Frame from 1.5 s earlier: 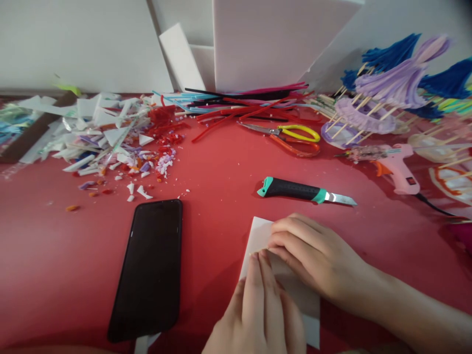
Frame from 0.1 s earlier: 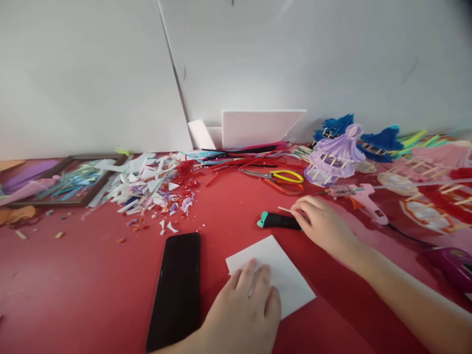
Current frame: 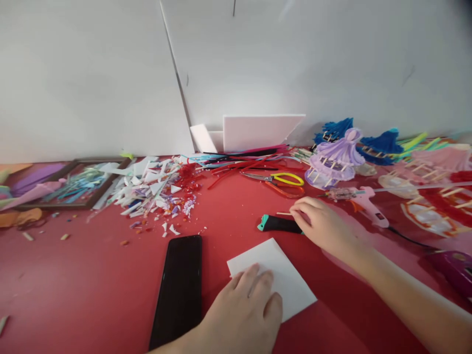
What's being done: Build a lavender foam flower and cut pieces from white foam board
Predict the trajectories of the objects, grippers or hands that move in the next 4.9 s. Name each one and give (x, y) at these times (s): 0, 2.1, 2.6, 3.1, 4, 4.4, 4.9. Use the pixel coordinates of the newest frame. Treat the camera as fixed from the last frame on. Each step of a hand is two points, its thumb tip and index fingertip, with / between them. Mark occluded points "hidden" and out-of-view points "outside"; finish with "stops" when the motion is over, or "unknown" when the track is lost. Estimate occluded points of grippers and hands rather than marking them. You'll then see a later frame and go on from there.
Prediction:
small square white foam board: (272, 279) (267, 279) (267, 279) (267, 279) (264, 289) (267, 284) (269, 283)
long wooden skewer: hidden hidden hidden (387, 13) (278, 255) (278, 266) (280, 263)
left hand: (275, 316)/(275, 298) (222, 223)/(221, 240) (221, 222)/(220, 239) (237, 248)/(238, 249) (276, 321)/(278, 296) (285, 317)/(287, 300) (257, 317)/(256, 283)

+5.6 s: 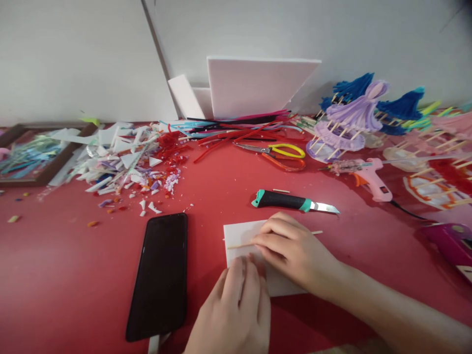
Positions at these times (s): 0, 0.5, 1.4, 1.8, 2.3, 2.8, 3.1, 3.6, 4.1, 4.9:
long wooden skewer: (274, 240) (271, 242) stops
left hand: (250, 298)/(261, 272) (260, 298)/(269, 276) (246, 291)/(262, 268) (249, 291)/(261, 268) (246, 290)/(261, 268) stops
right hand: (261, 243)/(252, 248) (266, 242)/(256, 240) (262, 243)/(256, 247) (262, 245)/(256, 248) (263, 243)/(255, 248) (265, 245)/(255, 247) (265, 243)/(255, 246) (265, 241)/(255, 245) (303, 238)/(293, 236) (303, 238)/(295, 242)

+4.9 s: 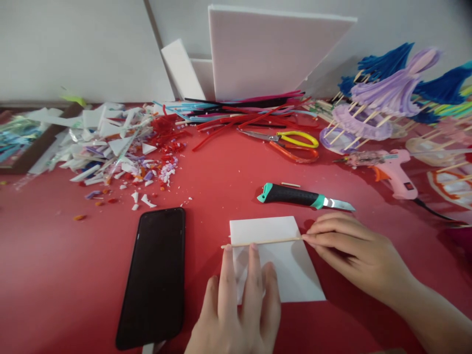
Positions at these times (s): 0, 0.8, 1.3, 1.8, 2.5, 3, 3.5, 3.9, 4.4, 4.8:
black and teal utility knife: (304, 198) (304, 198) (304, 198) (304, 198) (304, 198) (304, 198) (338, 177) (436, 167) (331, 226) (321, 239)
right hand: (315, 239)/(306, 243) (335, 232)/(325, 224) (315, 243)/(305, 242) (320, 245)/(306, 247) (317, 242)/(303, 243) (323, 219)/(311, 196) (346, 180)/(327, 157) (443, 139)/(383, 156) (328, 219)/(317, 215) (311, 237)/(308, 231)

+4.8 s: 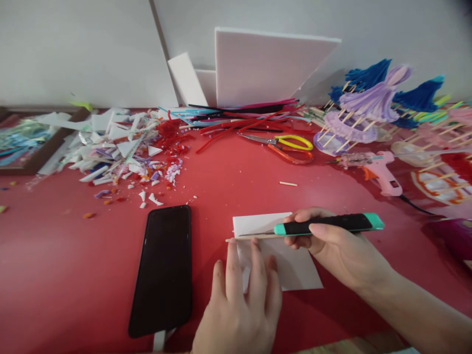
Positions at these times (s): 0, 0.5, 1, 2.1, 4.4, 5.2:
small square white foam board: (273, 251) (273, 251) (273, 251) (273, 251) (273, 249) (265, 240)
long wooden skewer: (276, 236) (276, 236) (275, 236) (276, 236) (280, 241) (275, 202)
black and teal utility knife: (317, 226) (311, 226) (314, 226) (327, 224) (343, 255) (336, 226)
left hand: (257, 286)/(270, 261) (261, 287)/(270, 260) (261, 288)/(270, 261) (258, 287)/(271, 261) (268, 290)/(272, 261) (279, 289)/(280, 253)
right hand: (308, 226)/(305, 220) (301, 225)/(296, 221) (305, 226)/(298, 221) (319, 224)/(311, 218) (347, 249)/(309, 240) (325, 223)/(306, 216)

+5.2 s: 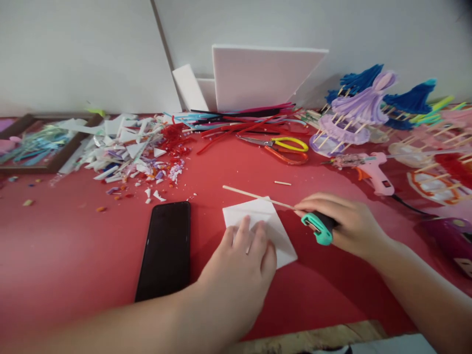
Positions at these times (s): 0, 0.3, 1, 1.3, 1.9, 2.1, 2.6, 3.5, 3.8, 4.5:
small square white foam board: (258, 234) (253, 247) (253, 255) stops
long wooden skewer: (268, 200) (258, 226) (253, 231) stops
black and teal utility knife: (323, 222) (317, 246) (309, 250) stops
left hand: (267, 277)/(271, 246) (262, 286)/(269, 262) (247, 269)/(258, 250) (247, 274)/(259, 254) (247, 275)/(260, 255) (245, 274)/(259, 254) (248, 273)/(259, 253) stops
right hand: (314, 219)/(295, 213) (305, 231)/(287, 231) (303, 232)/(282, 235) (301, 232)/(282, 235) (304, 234)/(283, 237) (303, 234)/(283, 237) (302, 234)/(283, 236) stops

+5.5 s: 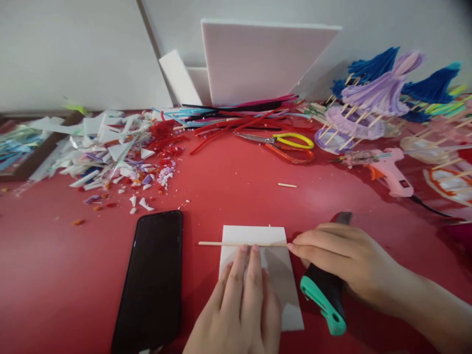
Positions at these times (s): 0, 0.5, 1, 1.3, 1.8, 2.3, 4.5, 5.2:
small square white foam board: (257, 274) (257, 274) (257, 274) (257, 274) (257, 274) (257, 274) (257, 274) (259, 259)
long wooden skewer: (256, 245) (256, 245) (257, 245) (256, 245) (255, 244) (256, 244) (257, 247) (256, 260)
black and teal utility knife: (328, 274) (329, 275) (418, 218) (338, 237) (308, 241) (323, 241) hidden (340, 301)
left hand: (251, 301)/(265, 274) (255, 299)/(265, 274) (255, 302)/(264, 275) (257, 305)/(265, 278) (256, 304)/(265, 275) (257, 304)/(266, 275) (263, 315)/(269, 275) (255, 320)/(267, 285)
right hand: (315, 251)/(290, 251) (316, 250)/(290, 247) (465, 235)/(382, 212) (340, 246)/(319, 227) (294, 246)/(284, 234) (312, 248)/(300, 235) unknown

